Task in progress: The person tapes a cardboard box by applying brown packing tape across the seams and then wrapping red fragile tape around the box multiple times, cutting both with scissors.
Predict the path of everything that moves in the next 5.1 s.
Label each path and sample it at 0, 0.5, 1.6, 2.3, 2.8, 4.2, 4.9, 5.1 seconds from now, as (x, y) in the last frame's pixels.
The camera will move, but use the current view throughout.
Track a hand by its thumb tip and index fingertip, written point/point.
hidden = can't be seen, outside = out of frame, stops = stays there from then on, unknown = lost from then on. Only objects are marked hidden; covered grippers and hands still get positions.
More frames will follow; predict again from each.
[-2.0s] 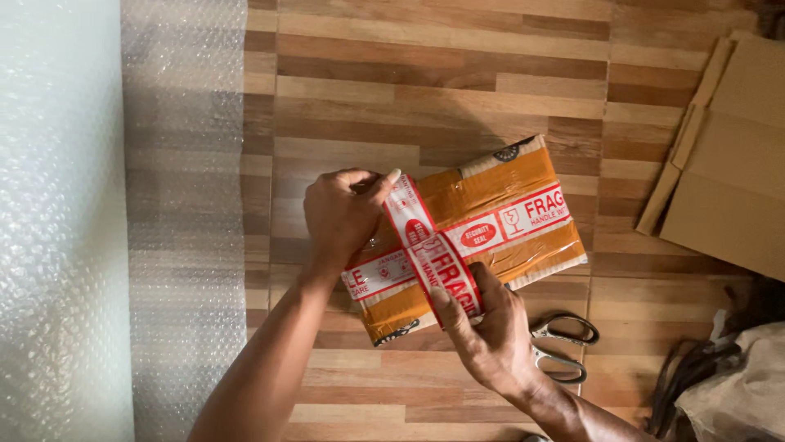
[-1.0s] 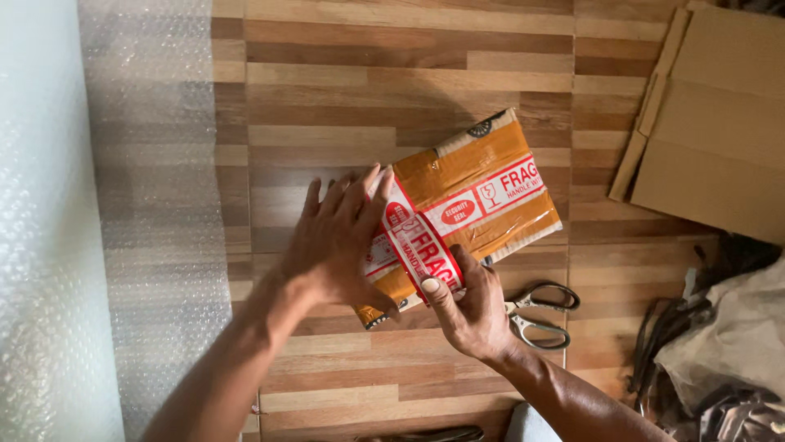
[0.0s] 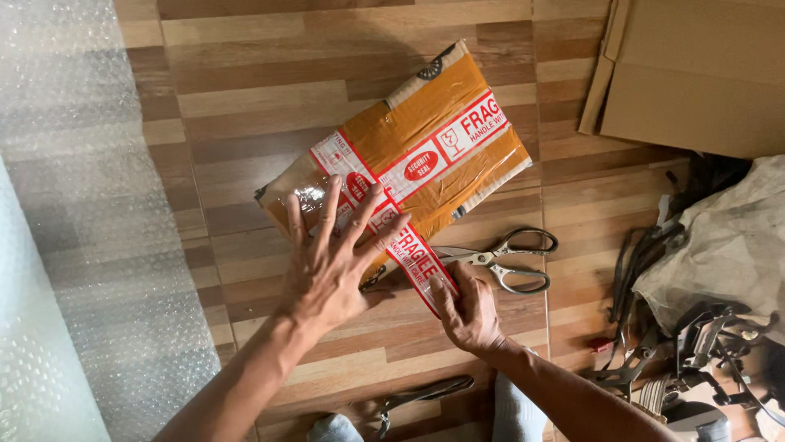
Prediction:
taped cardboard box: (399, 169) (399, 164) (429, 233) (427, 202) (422, 188) (387, 137) (353, 110) (354, 109)
roll of red and white fragile tape: (435, 289) (432, 286) (468, 386) (408, 289) (456, 331) (367, 213) (349, 174) (401, 245)
left hand: (373, 288)/(402, 216) (364, 295)/(381, 185) (394, 365)/(317, 275) (377, 269)/(328, 201) (371, 268)/(342, 201) (313, 165)/(316, 104) (345, 228)/(260, 111) (343, 224)/(263, 110)
right hand: (435, 280)/(439, 280) (432, 281)/(433, 277) (550, 194)/(544, 183) (457, 334)/(431, 280) (477, 332)/(460, 320) (376, 195)/(370, 194) (346, 158)/(358, 169) (412, 242)/(408, 238)

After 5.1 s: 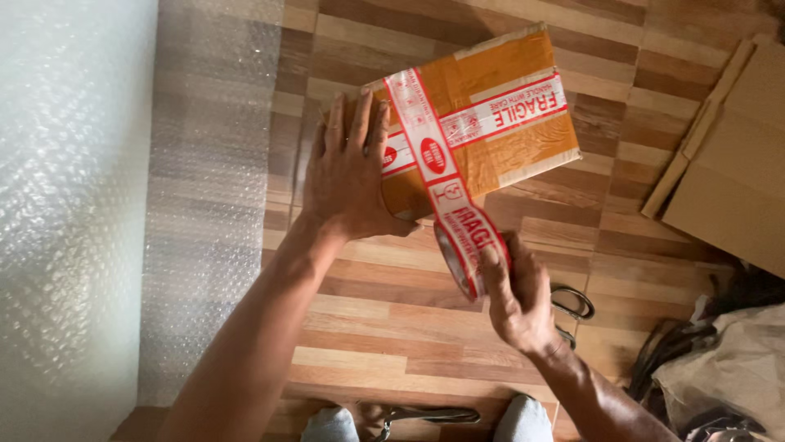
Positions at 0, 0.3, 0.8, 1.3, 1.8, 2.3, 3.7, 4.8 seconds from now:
taped cardboard box: (451, 125) (450, 124) (448, 127) (448, 127) (456, 140) (514, 199) stops
roll of red and white fragile tape: (473, 253) (468, 266) (459, 257) (461, 267) (453, 261) (459, 258) (498, 254) (478, 284)
left hand: (413, 223)/(380, 106) (411, 231)/(376, 107) (402, 235)/(417, 91) (409, 234)/(411, 185) (405, 232)/(362, 178) (386, 241)/(415, 189) (372, 280)/(325, 221) (425, 264)/(482, 203)
right hand: (489, 252)/(478, 249) (479, 265)/(472, 265) (461, 249)/(459, 254) (462, 253)/(458, 253) (459, 274)/(453, 265) (471, 280)/(470, 265) (527, 265)/(491, 233) (498, 288)/(480, 282)

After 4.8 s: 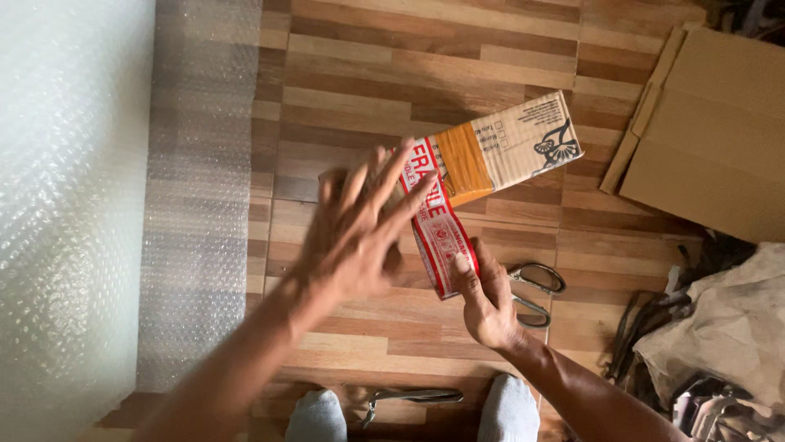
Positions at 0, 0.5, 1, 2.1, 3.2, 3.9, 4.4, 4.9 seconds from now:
taped cardboard box: (456, 163) (456, 163) (456, 163) (456, 163) (455, 166) (449, 165) (439, 165) (350, 203)
roll of red and white fragile tape: (446, 258) (445, 262) (443, 272) (440, 276) (383, 309) (383, 308) (380, 292) hidden
metal scissors: (518, 289) (508, 282) (543, 288) (523, 211) (469, 265) (469, 265) (469, 265) hidden
left hand: (397, 241)/(432, 175) (442, 233)/(414, 218) (446, 245)/(429, 230) (449, 239)/(445, 232) (401, 342)/(420, 317) (398, 360)/(423, 315) (407, 295)/(357, 239) (353, 297)/(313, 247)
right hand: (462, 257)/(450, 258) (519, 299)/(530, 266) (555, 316)/(542, 287) (532, 244)/(537, 221) (453, 232)/(418, 213) (471, 230)/(417, 166) (460, 203)/(484, 95) unknown

